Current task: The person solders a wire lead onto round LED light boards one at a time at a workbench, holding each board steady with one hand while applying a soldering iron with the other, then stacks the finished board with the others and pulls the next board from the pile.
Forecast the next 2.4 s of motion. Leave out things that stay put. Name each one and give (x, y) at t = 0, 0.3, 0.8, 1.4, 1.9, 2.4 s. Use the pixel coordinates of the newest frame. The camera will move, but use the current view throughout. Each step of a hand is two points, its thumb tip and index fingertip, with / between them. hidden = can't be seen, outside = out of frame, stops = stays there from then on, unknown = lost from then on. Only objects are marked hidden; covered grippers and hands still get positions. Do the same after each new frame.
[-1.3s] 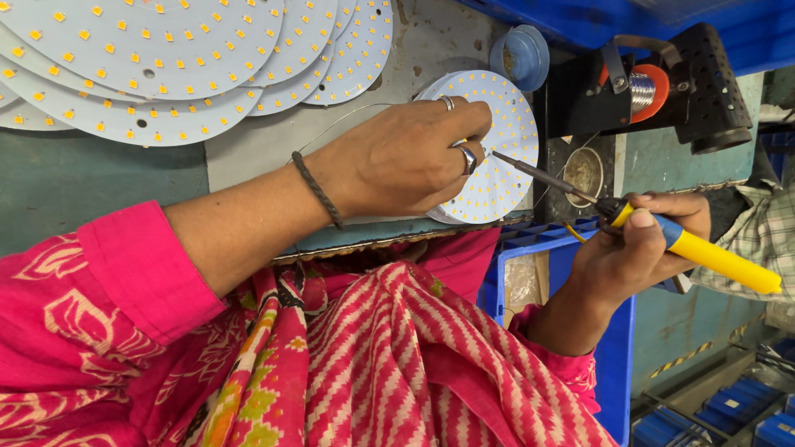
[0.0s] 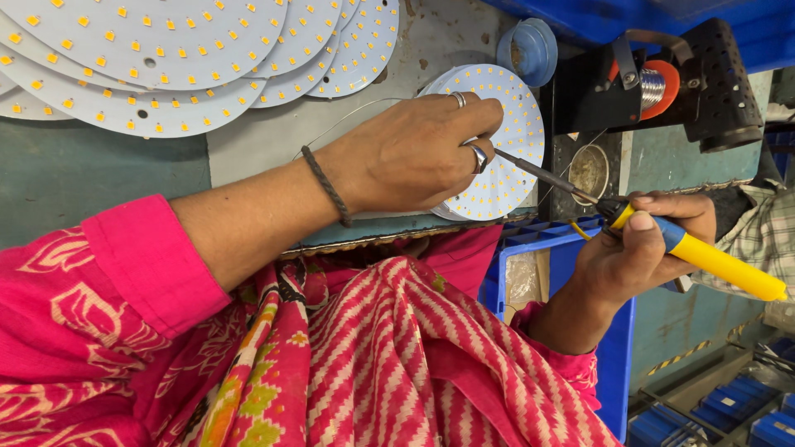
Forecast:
left hand: (483, 165)/(461, 158) (471, 172)/(453, 165) (471, 169)/(453, 163) (473, 168)/(452, 163) (478, 163)/(456, 159) (465, 170)/(458, 159)

